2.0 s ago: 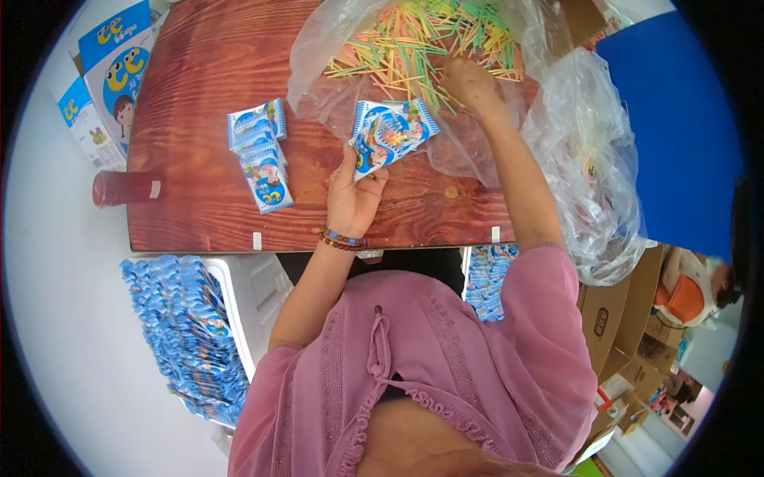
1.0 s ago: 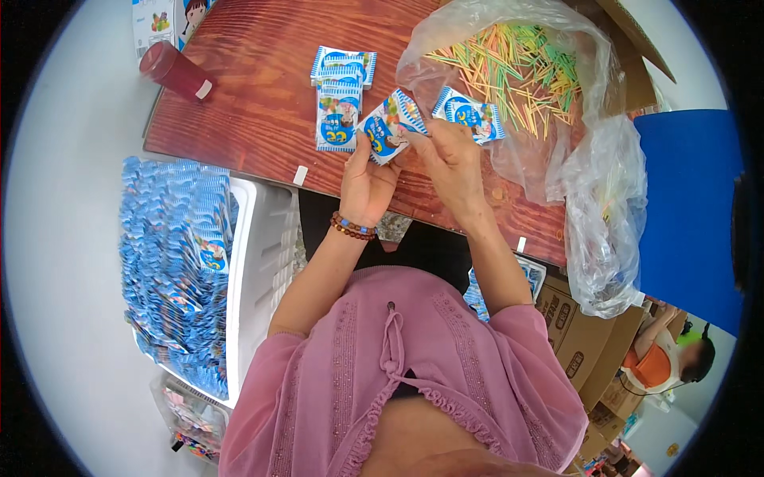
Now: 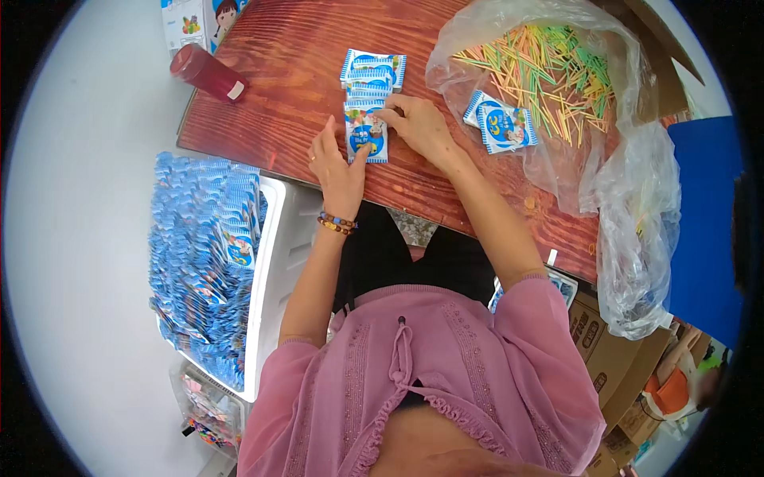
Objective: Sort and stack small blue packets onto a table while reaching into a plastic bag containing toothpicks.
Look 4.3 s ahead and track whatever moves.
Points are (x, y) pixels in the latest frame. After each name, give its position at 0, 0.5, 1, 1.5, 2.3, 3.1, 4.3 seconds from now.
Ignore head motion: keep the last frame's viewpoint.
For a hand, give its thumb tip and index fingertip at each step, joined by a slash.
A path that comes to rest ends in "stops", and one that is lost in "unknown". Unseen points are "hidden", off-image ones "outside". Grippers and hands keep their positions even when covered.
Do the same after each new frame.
small blue and white packet: (507, 129) (509, 129) (535, 114) (532, 143) (479, 152) (473, 153) (465, 194)
left hand: (370, 146)/(333, 118) (428, 155)/(419, 127) (478, 131)/(465, 103) (480, 127)/(482, 121) (428, 139)/(439, 144) (426, 149)/(437, 155) (438, 194)/(440, 196)
right hand: (383, 112)/(390, 114) (520, 127)/(526, 111) (530, 112)/(533, 106) (516, 140)/(514, 131) (509, 161)/(507, 148) (502, 154)/(495, 155) (485, 39)/(484, 20)

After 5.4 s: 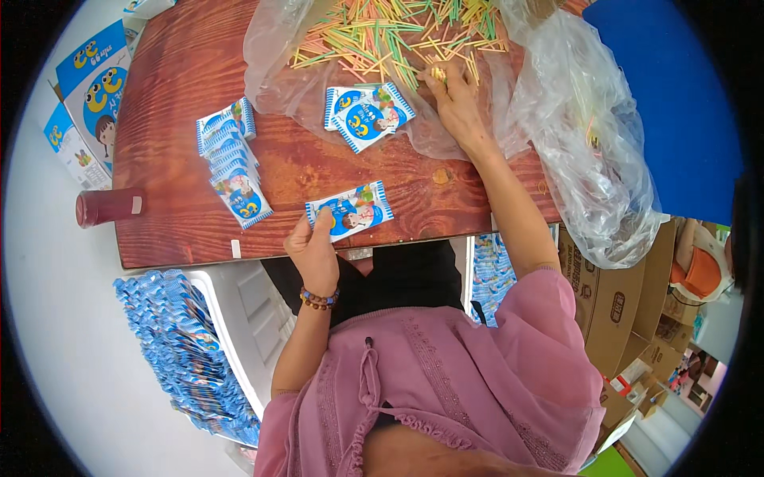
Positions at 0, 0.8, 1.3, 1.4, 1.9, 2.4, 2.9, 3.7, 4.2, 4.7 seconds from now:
small blue and white packet: (350, 211) (344, 159) (335, 162) (335, 162) (337, 164) (334, 165) (331, 164) (329, 166) (250, 210) (244, 207)
small blue and white packet: (374, 117) (374, 117) (374, 117) (374, 117) (374, 117) (374, 117) (374, 117) (374, 117) (374, 117) (350, 125)
bunch of yellow and orange sticks: (439, 75) (405, 121) (389, 131) (388, 135) (392, 135) (377, 155) (360, 150) hidden hidden hidden
left hand: (321, 212)/(330, 212) (313, 165)/(333, 159) (307, 166)/(325, 163) (306, 166)/(325, 162) (310, 170)/(327, 163) (308, 169)/(328, 158) (307, 170)/(327, 155) (281, 184)/(277, 162) (258, 215)/(240, 204) (249, 215)/(218, 207)
right hand: (429, 79)/(429, 74) (417, 110)/(402, 102) (396, 120)/(385, 116) (395, 125)/(385, 121) (398, 124)/(388, 120) (376, 151)/(374, 141) (363, 149)/(350, 123) (350, 163)/(345, 150) (262, 191)/(273, 183) (329, 121)/(335, 106)

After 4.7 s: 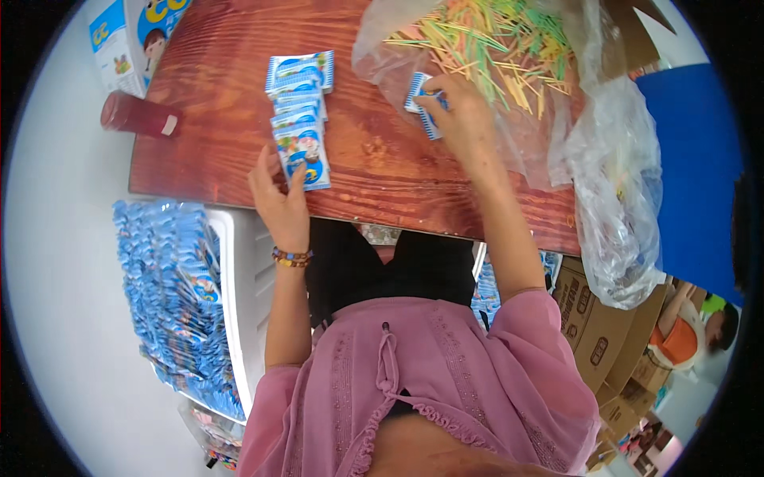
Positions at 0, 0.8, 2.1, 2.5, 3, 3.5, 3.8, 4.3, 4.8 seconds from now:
small blue and white packet: (442, 112) (443, 139) (434, 165) (440, 163) (425, 167) stops
left hand: (303, 166)/(272, 148) (421, 134)/(411, 114) (394, 151)/(407, 153) (391, 152)/(406, 155) (382, 161)/(396, 162) stops
right hand: (419, 102)/(428, 90) (461, 131)/(458, 126) (447, 180)/(435, 160) (463, 173)/(451, 162) (514, 86)/(524, 89) (489, 82)/(503, 83) (473, 75)/(493, 81) (488, 87)/(491, 92) (515, 88)/(510, 79)

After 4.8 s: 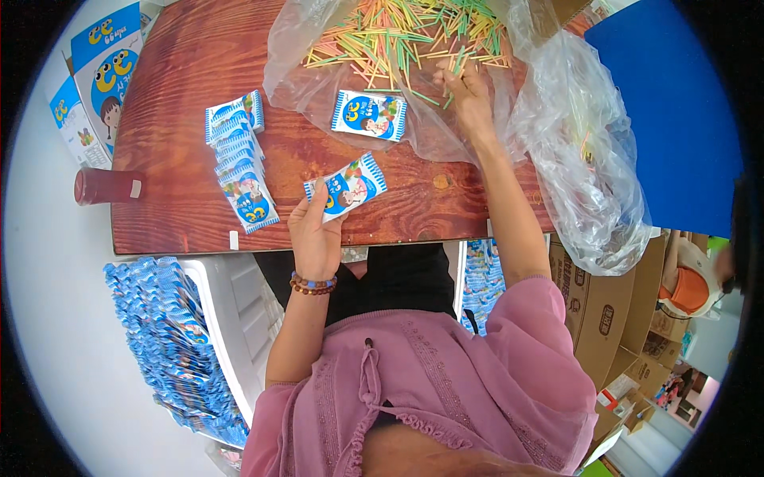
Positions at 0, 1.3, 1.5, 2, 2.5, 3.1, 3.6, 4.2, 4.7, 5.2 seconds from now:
small blue and white packet: (346, 187) (347, 171) (349, 171) (348, 174) (338, 174) (328, 177) (331, 173) (326, 179) (318, 175) (311, 176)
bunch of green and yellow sticks: (456, 72) (408, 132) (390, 146) hidden hidden hidden hidden hidden hidden hidden
small bunch of yellow sticks: hidden hidden hidden hidden hidden hidden (396, 91) (357, 142) (343, 151) hidden
left hand: (318, 187)/(332, 181) (317, 170)/(338, 162) (317, 169)/(342, 158) (316, 175)/(336, 166) (309, 177)/(329, 167) (301, 180)/(320, 170) (302, 179)/(321, 165) (297, 182)/(319, 165) (294, 182)/(314, 162) (292, 182)/(313, 159)
right hand: (443, 76)/(436, 68) (417, 123)/(408, 115) (390, 143)/(379, 134) (468, 60)/(465, 54) (449, 54)/(448, 49) (419, 49)/(430, 55) (396, 92)/(397, 89) (354, 156)/(356, 148) (341, 167)/(335, 156) (336, 168)/(323, 148)

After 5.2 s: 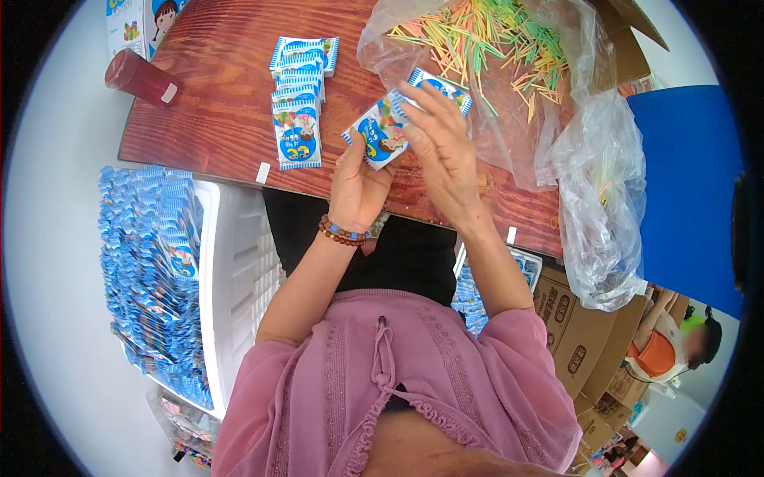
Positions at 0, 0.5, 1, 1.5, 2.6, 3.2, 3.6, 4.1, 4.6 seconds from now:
small blue and white packet: (382, 129) (406, 125) (390, 133) (307, 150) (297, 141) stops
small blue and white packet: (438, 93) (438, 93) (438, 93) (438, 93) (435, 95) (435, 95) (433, 90) (440, 79) (420, 104)
left hand: (352, 131)/(376, 118) (348, 135)/(361, 116) (388, 149)/(384, 124) (310, 161)/(308, 154) (401, 160)/(396, 137) (412, 108)/(405, 85) (415, 78)/(407, 74) (425, 63)/(423, 61) (399, 92)/(407, 89)
right hand: (413, 129)/(406, 106) (428, 134)/(424, 124) (408, 132)/(398, 128) (324, 150)/(333, 159) (457, 97)/(464, 92) (454, 85)/(451, 81) (451, 78)/(448, 80) (462, 69)/(453, 64) (453, 105)/(444, 98)

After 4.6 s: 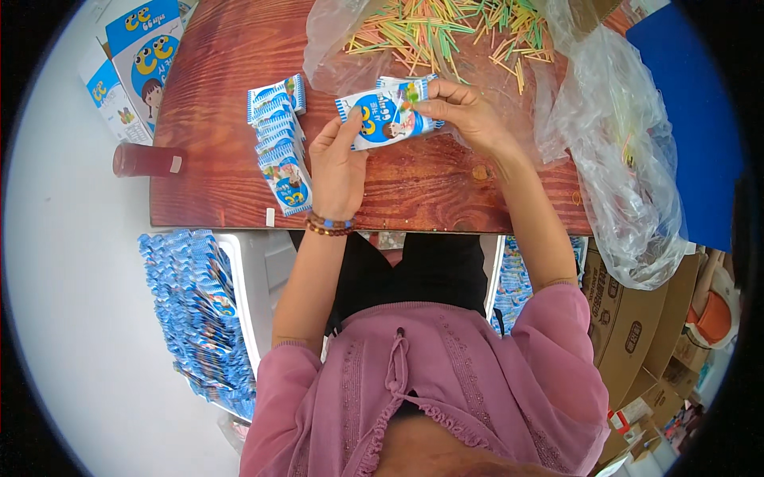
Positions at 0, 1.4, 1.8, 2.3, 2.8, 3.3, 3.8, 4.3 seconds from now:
small blue and white packet: (382, 118) (394, 148) (401, 150) (392, 187) stops
left hand: (356, 115)/(365, 108) (365, 142)/(380, 142) (366, 144)/(383, 146) (362, 182)/(373, 181) (380, 198)/(373, 199) (373, 198)/(372, 195) stops
right hand: (419, 106)/(409, 102) (420, 153)/(401, 144) (416, 166)/(404, 157) (456, 56)/(451, 55) (539, 26)/(528, 16) (532, 34)/(518, 24) (528, 32)/(520, 25) (532, 38)/(517, 22)

